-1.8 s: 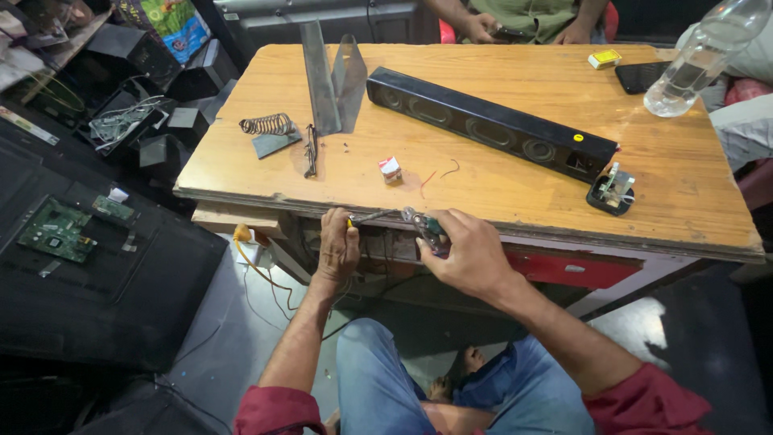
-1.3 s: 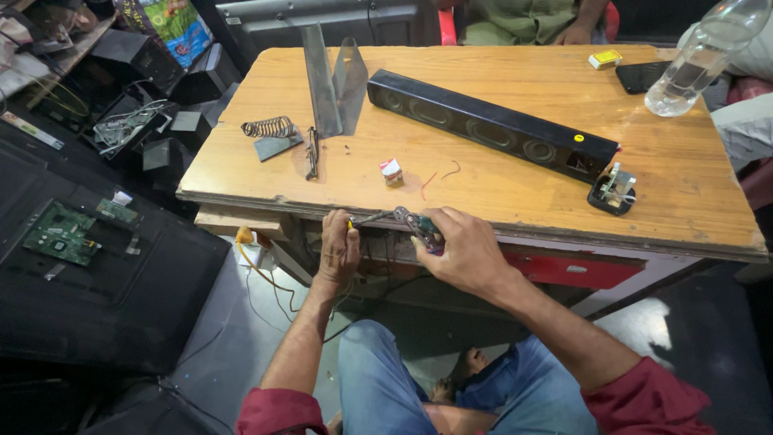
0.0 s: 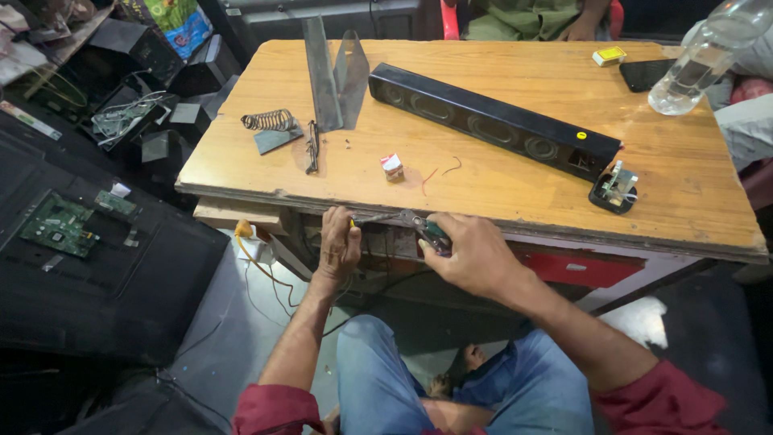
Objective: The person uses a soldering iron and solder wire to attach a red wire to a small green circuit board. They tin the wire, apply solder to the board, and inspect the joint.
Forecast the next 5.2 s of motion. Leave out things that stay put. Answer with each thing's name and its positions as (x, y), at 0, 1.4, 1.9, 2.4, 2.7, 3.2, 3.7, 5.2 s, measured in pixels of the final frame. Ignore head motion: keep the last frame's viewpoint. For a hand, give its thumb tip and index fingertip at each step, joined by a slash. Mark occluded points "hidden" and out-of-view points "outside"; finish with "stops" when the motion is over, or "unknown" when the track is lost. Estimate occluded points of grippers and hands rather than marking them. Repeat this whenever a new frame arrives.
yellow soldering iron: (354, 222) (312, 223) (315, 220) (315, 224) (317, 228) (321, 248) (337, 263) (335, 270)
wire cutters with red, blue and green handles: (429, 231) (401, 239) (404, 243) (406, 251) (410, 261) (403, 265) (412, 260) (402, 267)
left hand: (362, 217)/(359, 204) (302, 196)/(323, 213) (305, 196)/(323, 210) (303, 200)/(320, 215) (301, 205)/(322, 220) (305, 230)/(327, 236) (354, 257)/(355, 247) (352, 262)/(353, 258)
right hand: (425, 248)/(430, 229) (403, 264)/(402, 229) (404, 266)/(400, 232) (405, 274)/(403, 244) (401, 285)/(409, 272) (402, 286)/(404, 254) (413, 283)/(414, 261) (405, 287)/(404, 253)

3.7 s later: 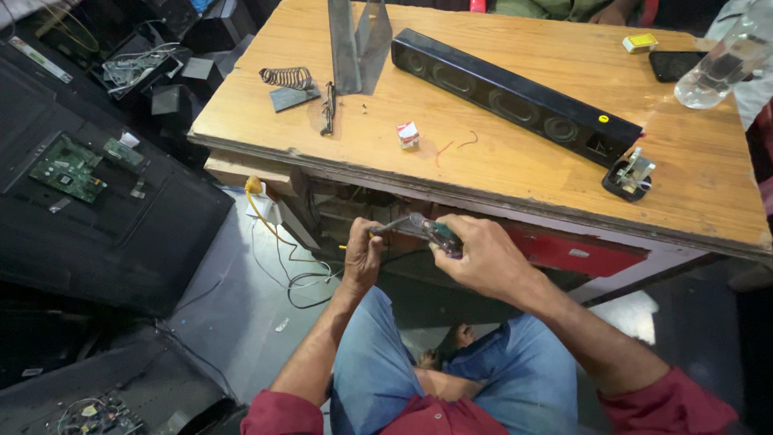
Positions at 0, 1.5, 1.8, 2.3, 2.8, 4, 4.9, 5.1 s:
left hand: (386, 229)/(385, 221) (384, 233)/(383, 230) (380, 235)/(380, 231) (380, 236)/(378, 234) (378, 238)/(376, 235) (374, 238)/(373, 235) stops
right hand: (437, 252)/(438, 235) (432, 255)/(432, 227) (428, 258)/(428, 235) (434, 259)/(435, 225) (432, 259)/(430, 238) (431, 262)/(429, 234) (427, 264)/(427, 245) (423, 264)/(420, 263)

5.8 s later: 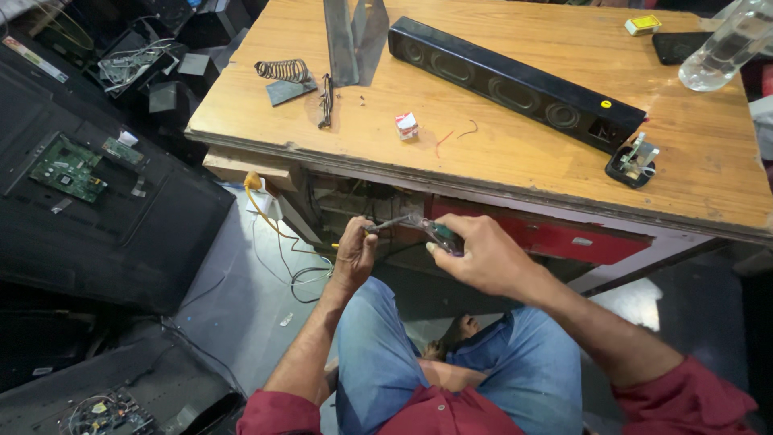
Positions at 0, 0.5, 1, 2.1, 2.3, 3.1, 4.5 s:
yellow soldering iron: (367, 231) (368, 223) (418, 195) (545, 147) (538, 145) (526, 153) (525, 155)
wire cutters with red, blue and green handles: (438, 233) (492, 144) (504, 147) stops
left hand: (378, 229)/(375, 229) (372, 219)/(376, 218) (411, 201)/(439, 197) (427, 136)/(425, 125) (426, 140)/(425, 133) (427, 148)/(429, 140) (428, 148)/(431, 140)
right hand: (434, 252)/(435, 237) (481, 158)/(498, 137) (462, 207)/(460, 183) (584, 146)/(582, 142) (578, 143)/(578, 136) (562, 149)/(568, 140) (562, 149)/(567, 141)

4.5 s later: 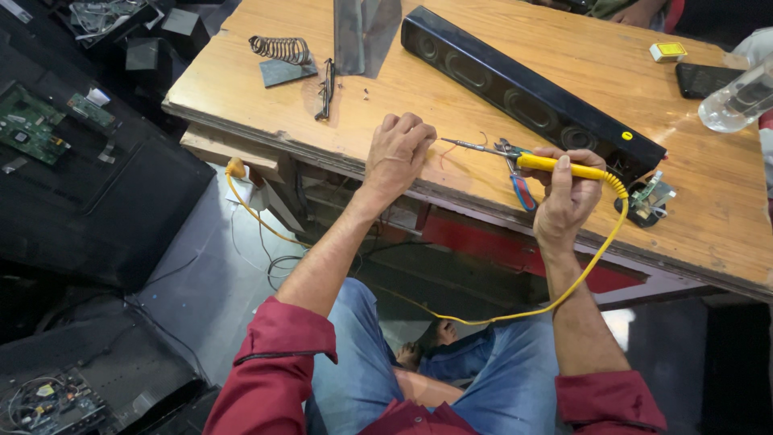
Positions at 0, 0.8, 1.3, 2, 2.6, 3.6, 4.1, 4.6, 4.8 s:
yellow soldering iron: (528, 161) (545, 158) (554, 143) (481, 129) (492, 170) hidden hidden hidden (620, 168)
dark-framed eyeglasses: (326, 89) (326, 89) (328, 74) (369, 150) (422, 213) hidden hidden hidden hidden
left hand: (429, 143)/(433, 135) (426, 137)/(422, 114) (322, 96)/(323, 75) (343, 155)/(349, 148) (384, 201)/(392, 207) unknown
right hand: (566, 159)/(572, 151) (584, 160)/(588, 154) (577, 161)/(575, 150) (457, 167)/(461, 147) (468, 217)/(470, 205) outside unknown

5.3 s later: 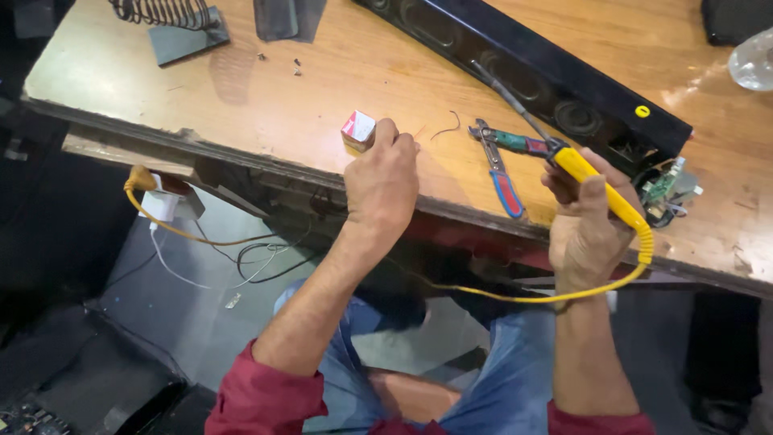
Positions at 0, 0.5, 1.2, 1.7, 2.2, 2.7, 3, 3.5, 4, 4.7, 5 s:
yellow soldering iron: (565, 157) (568, 172) (569, 171) (561, 174) (542, 187) (513, 201) (510, 201) (506, 199) stops
short red wire: (419, 132) (409, 149) (393, 160) (385, 171) (368, 143) (364, 135) stops
left hand: (413, 150)/(404, 153) (392, 179)/(394, 171) (375, 209)/(391, 170) (382, 190)/(387, 181) (391, 157)/(384, 154) stops
right hand: (597, 180)/(593, 154) (609, 190)/(595, 174) (605, 186)/(594, 171) (587, 184)/(587, 172) (554, 203)/(562, 192) (519, 211)/(529, 207) (514, 213)/(525, 209) (510, 211)/(518, 206) stops

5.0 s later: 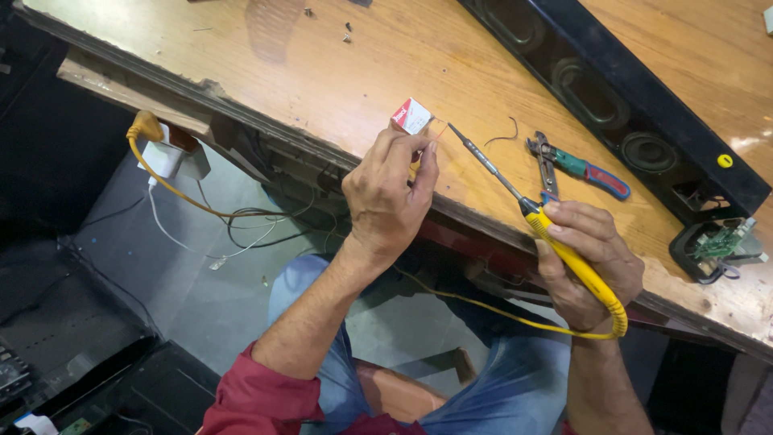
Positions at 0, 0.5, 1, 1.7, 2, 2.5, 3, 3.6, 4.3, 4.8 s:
yellow soldering iron: (537, 217) (548, 215) (597, 212) (608, 210) (609, 210) (607, 209) (606, 210) (607, 213) (543, 263) (539, 262)
short red wire: (440, 133) (438, 132) (444, 142) (473, 138) (475, 139) (476, 139) (477, 140) (470, 139) (466, 145) (465, 146)
left hand: (431, 145)/(423, 144) (429, 143)/(422, 140) (436, 150)/(442, 138) (464, 156)/(470, 160) (468, 155)/(473, 157) (470, 156)/(474, 158) (470, 158)/(473, 159) (462, 156)/(462, 158) (455, 155)/(455, 141) (456, 155)/(456, 142)
right hand: (539, 235)/(551, 227) (550, 234)/(568, 227) (632, 230)/(626, 217) (650, 222)/(639, 213) (649, 225)/(638, 214) (647, 223)/(636, 214) (646, 224)/(634, 214) (637, 235)/(638, 218) (538, 281)/(553, 283) (535, 279)/(548, 281)

